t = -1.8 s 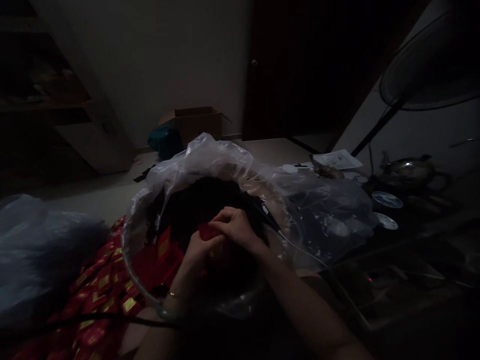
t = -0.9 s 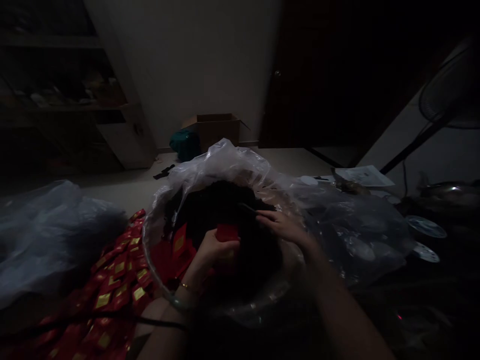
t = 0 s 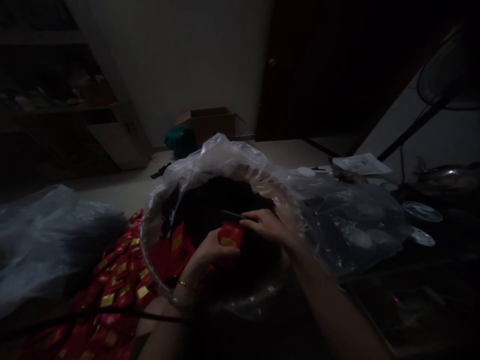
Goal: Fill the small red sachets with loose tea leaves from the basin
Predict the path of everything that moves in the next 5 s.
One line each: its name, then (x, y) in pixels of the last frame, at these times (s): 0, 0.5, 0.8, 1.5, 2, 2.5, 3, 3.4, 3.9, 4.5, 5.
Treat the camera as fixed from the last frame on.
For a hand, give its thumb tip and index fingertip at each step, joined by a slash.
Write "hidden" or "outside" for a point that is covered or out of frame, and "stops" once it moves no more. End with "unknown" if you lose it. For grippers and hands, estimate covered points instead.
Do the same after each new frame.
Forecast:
red sachet with gold label: (229, 240) (229, 238) (228, 238) (225, 242) (227, 243) (226, 241) (220, 240) (222, 239) (248, 238) hidden hidden
black handheld heat sealer: (239, 218) (240, 217) (240, 217) (237, 225) (237, 221) (242, 219) (257, 216) (262, 223) (271, 234) stops
red sachet with gold label: (177, 239) (177, 239) (177, 239) (177, 239) (177, 239) (177, 239) (177, 239) (177, 239) (177, 239) (177, 240) (191, 230)
left hand: (241, 253)/(237, 238) (242, 250)/(237, 236) (242, 250)/(237, 236) (225, 222)/(226, 220) (235, 235)/(233, 229) (234, 235)/(231, 229) (224, 224)/(222, 221) (224, 221)/(224, 225) (202, 223)/(203, 218) (176, 239)/(176, 243) (191, 239)/(191, 242)
right hand: (239, 221)/(236, 223) (243, 221)/(239, 220) (240, 222)/(237, 221) (235, 230)/(231, 229) (234, 223)/(231, 226) (235, 223)/(231, 220) (248, 221)/(250, 221) (233, 219)/(232, 216) (248, 212)/(248, 215) (224, 226)/(219, 218) (221, 227)/(217, 219)

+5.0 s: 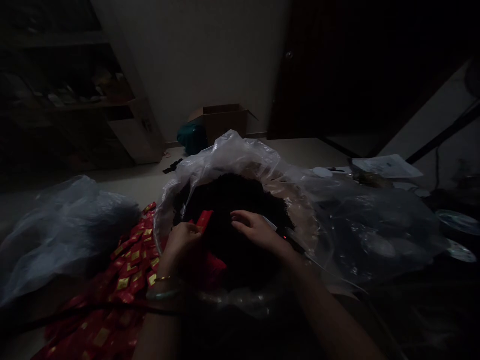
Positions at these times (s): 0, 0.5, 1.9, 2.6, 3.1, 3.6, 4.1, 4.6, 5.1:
black handheld heat sealer: (281, 234) (281, 234) (281, 234) (281, 234) (281, 234) (293, 228) stops
red sachet with gold label: (203, 224) (203, 226) (240, 221) (234, 214) (237, 224) (224, 223) stops
left hand: (202, 233)/(202, 236) (194, 226)/(196, 225) (228, 222)/(229, 222) (229, 220)/(221, 204) (235, 230)/(233, 214) (225, 227)/(222, 214) (223, 226)/(217, 211) stops
right hand: (233, 223)/(228, 216) (233, 224)/(227, 216) (234, 224)/(235, 230) (235, 211)/(231, 220) (233, 212)/(222, 225) (253, 201)/(244, 217) (234, 243)/(235, 207) (235, 245)/(235, 209) (234, 237)/(231, 219)

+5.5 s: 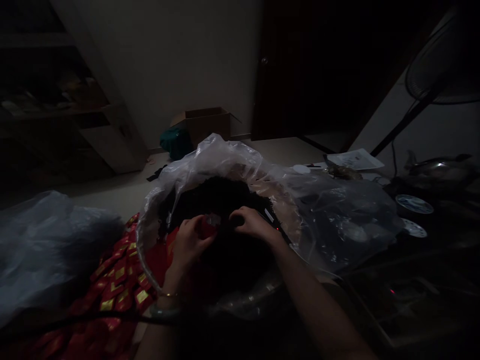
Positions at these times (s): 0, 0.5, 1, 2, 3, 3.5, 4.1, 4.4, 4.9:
red sachet with gold label: (209, 226) (215, 228) (217, 229) (215, 229) (217, 226) (213, 223) (219, 229) (223, 230) (225, 231)
left hand: (212, 232)/(205, 217) (219, 233)/(215, 218) (220, 234)/(216, 218) (219, 232)/(215, 219) (220, 233)/(216, 219) (222, 230)/(207, 218) (209, 226)/(211, 227) (214, 227)/(216, 229) (217, 227)/(218, 228)
right hand: (236, 229)/(228, 220) (227, 225)/(220, 206) (229, 223)/(219, 221) (214, 230)/(211, 220) (220, 224)/(218, 228) (229, 250)/(223, 219) (237, 216)/(234, 209) (233, 210)/(230, 205) (232, 215)/(231, 212)

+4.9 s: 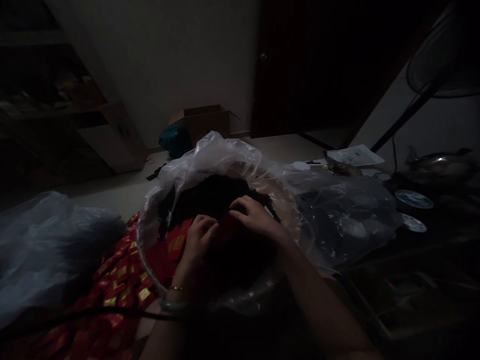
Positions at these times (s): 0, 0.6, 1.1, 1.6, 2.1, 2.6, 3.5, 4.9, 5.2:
red sachet with gold label: (224, 228) (226, 223) (228, 223) (229, 228) (228, 230) (224, 244) (219, 242) (216, 233) (218, 234)
left hand: (216, 224)/(218, 226) (218, 223)/(219, 226) (227, 231)/(221, 219) (236, 250)/(231, 246) (241, 246)/(235, 242) (224, 219)/(228, 226) (215, 217)/(218, 225) (226, 223)/(224, 223) (230, 227)/(226, 225)
right hand: (231, 213)/(230, 210) (227, 221)/(219, 202) (230, 214)/(219, 199) (229, 215)/(215, 201) (228, 216)/(214, 203) (222, 220)/(212, 206) (218, 217)/(219, 216) unknown

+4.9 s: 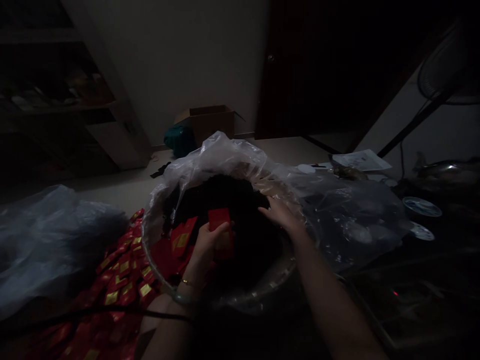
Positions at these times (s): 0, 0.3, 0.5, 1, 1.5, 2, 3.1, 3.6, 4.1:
black handheld heat sealer: hidden hidden (271, 205) (240, 219) stops
red sachet with gold label: (221, 232) (223, 233) (225, 232) (234, 243) (234, 242) (232, 242) (232, 245) stops
left hand: (232, 222)/(229, 222) (236, 227)/(231, 224) (239, 229)/(233, 226) (248, 239)/(242, 234) (249, 244)/(244, 237) (247, 242)/(242, 238) (226, 218)/(242, 229) (223, 218)/(228, 223) (228, 222)/(230, 227)

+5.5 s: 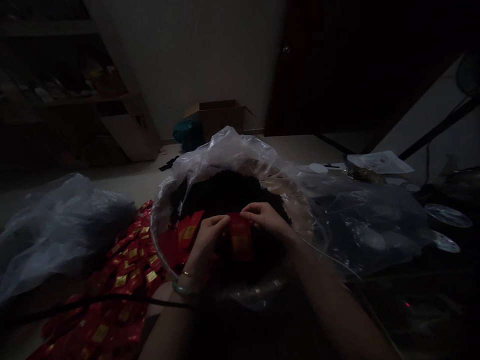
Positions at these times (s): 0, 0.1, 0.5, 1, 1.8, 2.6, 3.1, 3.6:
red sachet with gold label: (188, 230) (188, 230) (188, 230) (188, 230) (223, 229) (224, 230) (225, 232) (233, 230)
left hand: (233, 217)/(234, 223) (234, 218)/(234, 223) (244, 225)/(244, 230) (184, 207)/(175, 197) (226, 223)/(224, 218) (227, 214)/(228, 223) (228, 218)/(228, 223) (234, 220)/(234, 226)
right hand: (240, 214)/(240, 217) (240, 215)/(242, 218) (240, 213)/(243, 209) (244, 201)/(244, 198) (232, 215)/(227, 201) (235, 219)/(232, 222) (235, 229)/(225, 229) (228, 232)/(240, 244)

